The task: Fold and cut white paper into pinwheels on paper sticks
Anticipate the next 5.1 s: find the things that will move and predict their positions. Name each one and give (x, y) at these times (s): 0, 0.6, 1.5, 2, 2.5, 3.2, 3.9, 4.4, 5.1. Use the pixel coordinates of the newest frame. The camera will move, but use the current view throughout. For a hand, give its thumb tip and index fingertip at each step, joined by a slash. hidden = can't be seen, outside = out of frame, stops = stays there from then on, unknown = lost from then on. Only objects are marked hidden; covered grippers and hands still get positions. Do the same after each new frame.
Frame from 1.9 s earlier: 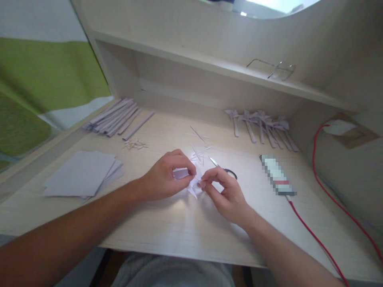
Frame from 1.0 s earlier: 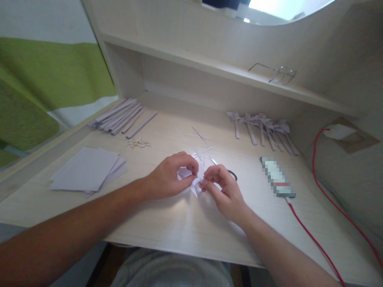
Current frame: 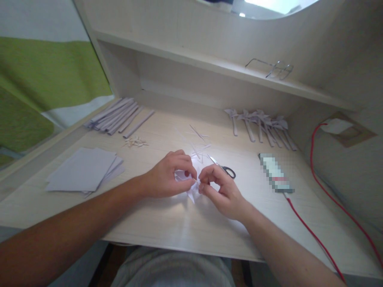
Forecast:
white paper pinwheel: (192, 185) (195, 174) (200, 164) (197, 168) (193, 171) (197, 166) stops
left hand: (193, 179)/(197, 182) (191, 162)/(190, 157) (190, 164)/(196, 164) (190, 166)/(197, 169) (187, 159)/(188, 156) (187, 164)/(193, 163) (191, 166)/(196, 166) (189, 159)/(185, 154) (187, 166)/(194, 165)
right hand: (202, 185)/(201, 182) (204, 177)/(204, 176) (206, 170)/(209, 170) (200, 179)/(201, 178) (203, 176)/(203, 175) (204, 174)/(204, 174) (203, 180)/(200, 178) (206, 172)/(205, 172) (201, 176)/(201, 176)

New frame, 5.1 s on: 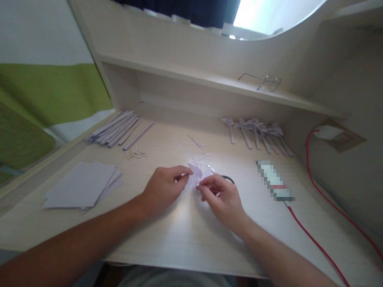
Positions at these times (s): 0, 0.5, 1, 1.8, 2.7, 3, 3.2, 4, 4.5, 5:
left hand: (186, 177)/(194, 176) (188, 177)/(195, 176) (193, 176)/(195, 176) (193, 180)/(196, 180) (190, 182)/(197, 181) (189, 184)/(197, 182) (189, 184)/(196, 183) (188, 184)/(196, 183) (190, 184)/(197, 182) (191, 186)/(197, 186)

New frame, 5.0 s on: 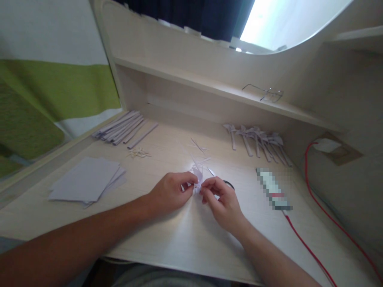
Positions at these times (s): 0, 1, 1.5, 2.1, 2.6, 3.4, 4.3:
white paper pinwheel: (197, 180) (195, 187) (195, 188) (196, 188) (196, 186) (198, 188) (194, 190)

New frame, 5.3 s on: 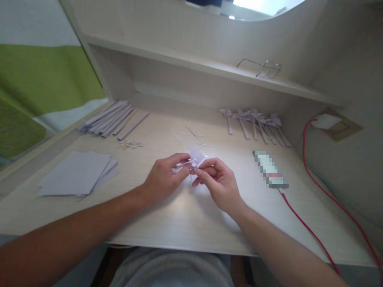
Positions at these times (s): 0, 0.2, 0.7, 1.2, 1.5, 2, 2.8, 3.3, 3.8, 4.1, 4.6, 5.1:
white paper pinwheel: (195, 160) (196, 160) (193, 163) (194, 163) (195, 160) (197, 161) (196, 167) (193, 170) (197, 166) stops
left hand: (192, 166)/(193, 159) (190, 166)/(190, 161) (186, 168)/(188, 166) (186, 170)/(191, 164) (189, 172)/(191, 150) (192, 166)/(197, 159) (195, 165)/(197, 170) (192, 163)/(189, 157) (194, 165)/(194, 160) (195, 166)/(199, 163) (196, 166)/(199, 165) (196, 167)/(198, 167)
right hand: (196, 172)/(201, 170) (195, 173)/(200, 172) (194, 178)/(197, 177) (193, 177)/(198, 176) (203, 166)/(207, 166) (202, 166)/(205, 166) (204, 173)/(201, 175) (204, 172)/(201, 172) (204, 172)/(202, 171) (203, 172)/(201, 170) (203, 172)/(200, 169) (204, 171)/(203, 175)

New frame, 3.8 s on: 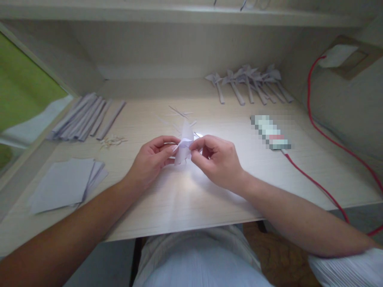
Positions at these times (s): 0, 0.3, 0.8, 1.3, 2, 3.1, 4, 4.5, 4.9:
left hand: (180, 148)/(180, 142) (182, 148)/(186, 144) (183, 148)/(187, 146) (183, 149)/(186, 149) (185, 152)/(188, 152) (185, 154)/(188, 154) (182, 154)/(183, 155) (181, 152)/(184, 151) (179, 152)/(179, 151)

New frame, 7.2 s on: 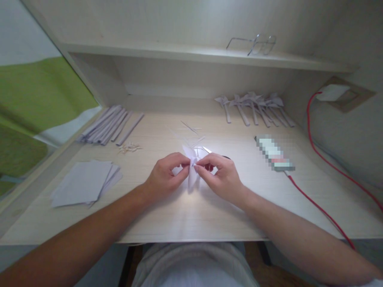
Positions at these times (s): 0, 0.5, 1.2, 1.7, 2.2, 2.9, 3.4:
white paper pinwheel: (193, 167) (195, 166) (211, 149) (211, 146) (204, 153) (197, 164) (196, 172)
left hand: (189, 168)/(192, 169) (189, 169)/(191, 171) (167, 146)/(167, 147) (120, 142)/(120, 142) (117, 146)/(117, 147) (127, 124)/(125, 123) unknown
right hand: (197, 167)/(196, 169) (197, 169)/(198, 174) (211, 151)/(209, 153) (212, 149)/(210, 150) (206, 154)/(206, 158) (200, 162)/(200, 164) (199, 163)/(198, 165)

